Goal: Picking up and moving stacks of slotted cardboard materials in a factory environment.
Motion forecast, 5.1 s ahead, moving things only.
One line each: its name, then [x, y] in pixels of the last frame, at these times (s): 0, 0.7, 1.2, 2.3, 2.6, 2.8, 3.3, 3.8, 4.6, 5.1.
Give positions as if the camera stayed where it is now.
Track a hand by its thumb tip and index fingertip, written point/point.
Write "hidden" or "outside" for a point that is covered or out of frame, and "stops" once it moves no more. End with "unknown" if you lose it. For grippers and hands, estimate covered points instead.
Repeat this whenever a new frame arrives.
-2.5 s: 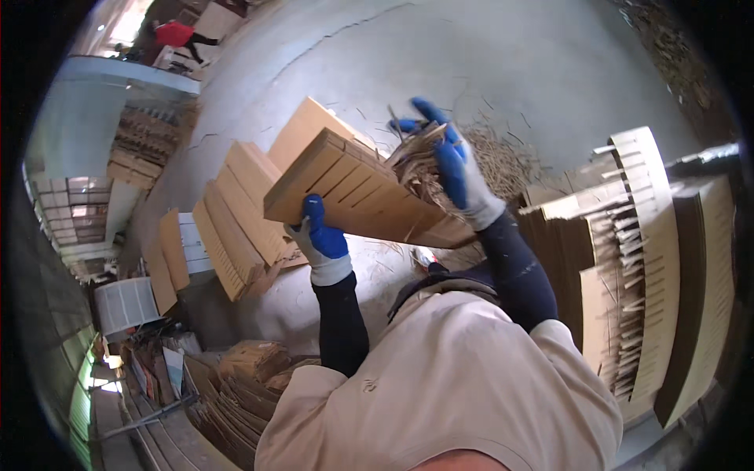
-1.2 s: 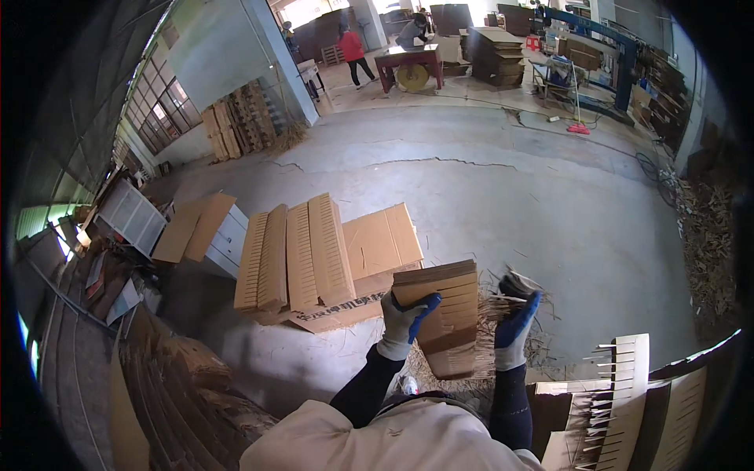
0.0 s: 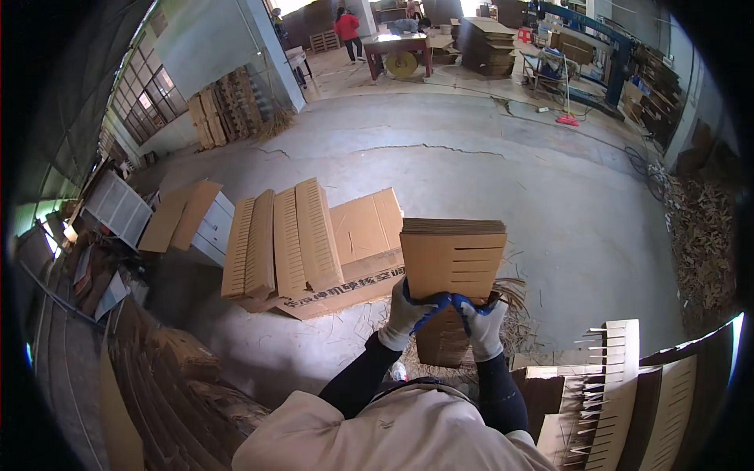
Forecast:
stack of slotted cardboard sheets: [450, 283] [441, 281] [440, 282] [396, 271] [400, 264] [398, 265] [410, 261] [401, 267] [419, 267] [406, 265]
left hand: [443, 306]/[435, 275] [432, 298]/[423, 278] [431, 300]/[423, 281] [379, 261]/[377, 243] [383, 267]/[381, 241] [387, 269]/[378, 245] [399, 269]/[392, 254] [386, 273]/[378, 253] [409, 273]/[400, 253] [392, 270]/[383, 254]
right hand: [461, 301]/[464, 286] [475, 288]/[471, 277] [486, 278]/[479, 268] [456, 278]/[465, 239] [441, 274]/[440, 244] [451, 260]/[445, 246] [469, 244]/[458, 242] [515, 246]/[505, 243] [476, 270]/[472, 259] [526, 260]/[515, 250]

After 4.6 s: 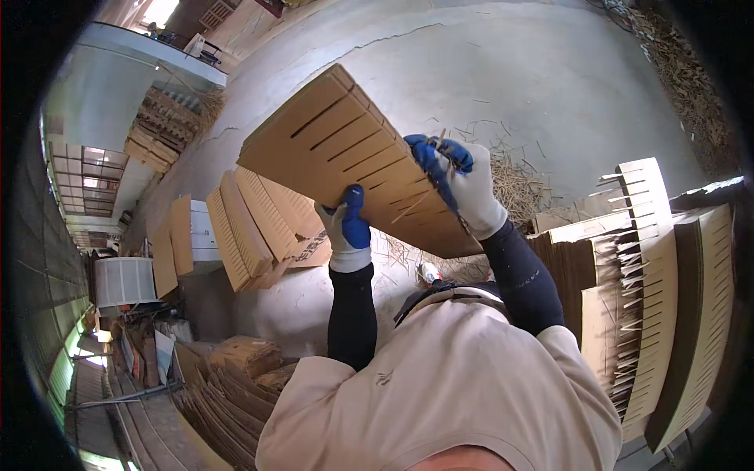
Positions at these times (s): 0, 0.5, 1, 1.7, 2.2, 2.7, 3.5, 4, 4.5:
stack of slotted cardboard sheets: [363, 173] [353, 177] [358, 176] [346, 177] [337, 170] [346, 172] [355, 171] [361, 177] [350, 177]
left hand: [352, 186]/[336, 169] [337, 191]/[324, 178] [341, 193]/[329, 177] [333, 193]/[319, 179] [333, 190]/[324, 179] [342, 195]/[328, 185] [346, 201]/[335, 188] [359, 208]/[344, 193] [344, 195]/[335, 185]
right hand: [421, 149]/[412, 138] [486, 114]/[469, 106] [415, 160]/[407, 152] [460, 133]/[446, 120] [403, 167]/[396, 155] [447, 120]/[431, 130] [416, 167]/[402, 156] [429, 152]/[419, 152] [439, 184]/[430, 134]

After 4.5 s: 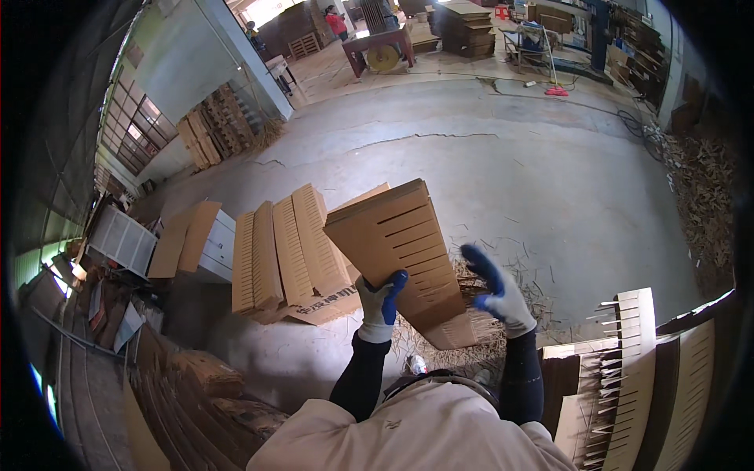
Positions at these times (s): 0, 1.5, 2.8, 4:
stack of slotted cardboard sheets: [403, 259] [431, 257] [402, 223] [387, 232]
left hand: [395, 273]/[388, 261] [408, 273]/[407, 258] [404, 256]/[398, 246] [380, 251]/[378, 239]
right hand: [475, 287]/[477, 245] [443, 295]/[445, 272] [488, 241]/[483, 231] [494, 225]/[484, 221]

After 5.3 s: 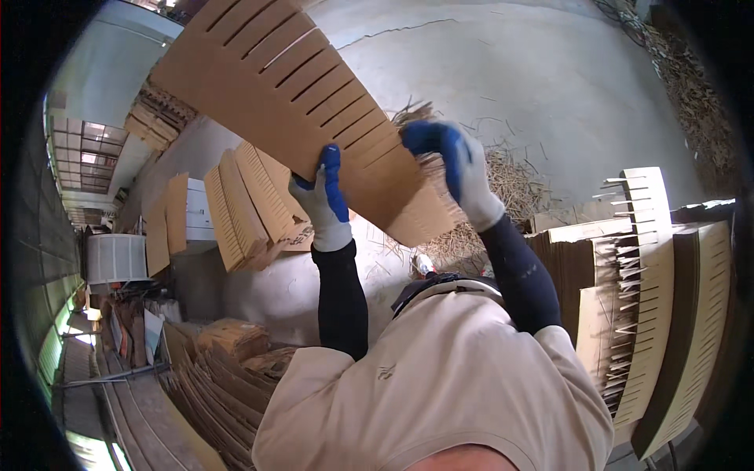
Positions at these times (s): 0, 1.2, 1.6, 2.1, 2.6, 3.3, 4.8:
stack of slotted cardboard sheets: [313, 112] [347, 122] [342, 130] [344, 117] [347, 130] [346, 120] [350, 123]
left hand: [328, 147]/[313, 137] [345, 148]/[344, 137] [337, 153]/[333, 142] [347, 150]/[337, 137] [350, 150]/[343, 138] [351, 143]/[341, 132] [364, 144]/[363, 136]
right hand: [460, 124]/[427, 121] [436, 111]/[428, 131] [511, 101]/[496, 110] [429, 148]/[435, 115] [482, 119]/[478, 110] [462, 127]/[458, 106] [419, 177]/[428, 150]

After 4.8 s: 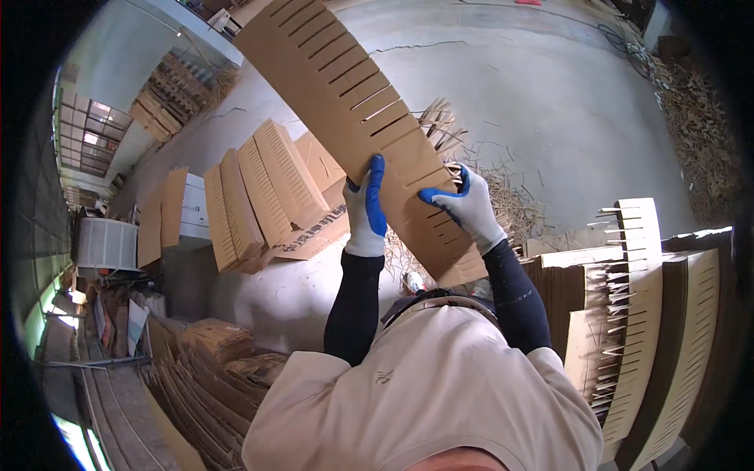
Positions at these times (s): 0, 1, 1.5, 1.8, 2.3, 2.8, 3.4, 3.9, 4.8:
stack of slotted cardboard sheets: [365, 135] [376, 121] [374, 124] [379, 124] [374, 124] [359, 125] [355, 124] [338, 125] [376, 131]
left hand: [378, 158]/[377, 149] [380, 155]/[375, 144] [373, 157]/[371, 146] [375, 157]/[376, 148] [376, 166]/[373, 151] [363, 167]/[362, 148] [365, 174]/[360, 155] [354, 173]/[349, 157] [380, 166]/[372, 153]
right hand: [427, 195]/[437, 170] [446, 126]/[452, 99] [484, 107]/[488, 84] [446, 131]/[440, 109] [469, 111]/[456, 113] [489, 95]/[451, 97] [444, 126]/[433, 120] [461, 142]/[447, 114] [443, 129]/[439, 131]

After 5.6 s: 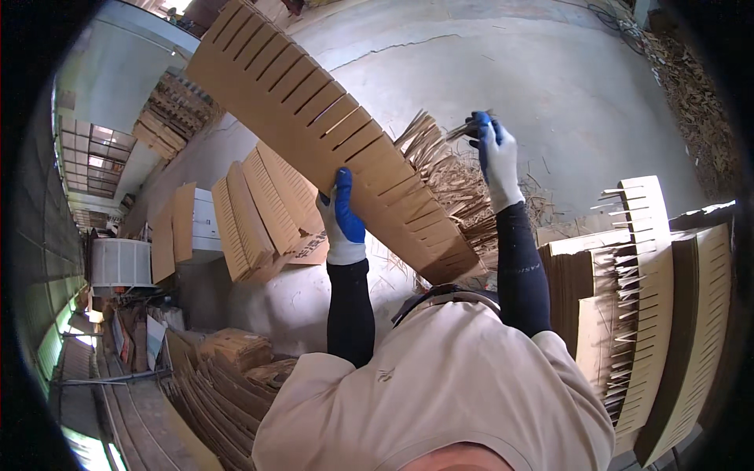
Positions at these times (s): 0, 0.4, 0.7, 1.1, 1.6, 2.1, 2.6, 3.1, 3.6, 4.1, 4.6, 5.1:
stack of slotted cardboard sheets: [333, 147] [347, 129] [348, 134] [356, 125] [352, 123] [342, 139] [353, 125] [360, 126] [369, 113] [365, 134] [339, 129] [357, 139]
left hand: [342, 173]/[338, 162] [360, 167]/[352, 157] [358, 167]/[349, 159] [369, 166]/[360, 156] [372, 172]/[364, 160] [348, 159]/[345, 148] [369, 157]/[360, 147] [370, 157]/[362, 146] [383, 149]/[373, 139] [374, 158]/[367, 149] [355, 162]/[351, 150] [363, 159]/[357, 150]
right hand: [486, 117]/[475, 116] [424, 141]/[418, 121] [416, 142]/[412, 132] [434, 134]/[428, 133] [512, 112]/[502, 109] [459, 144]/[448, 131] [435, 135]/[432, 134] [443, 136]/[437, 141] [463, 134]/[460, 127] [518, 121]/[505, 120] [439, 146]/[433, 125] [442, 139]/[439, 133]

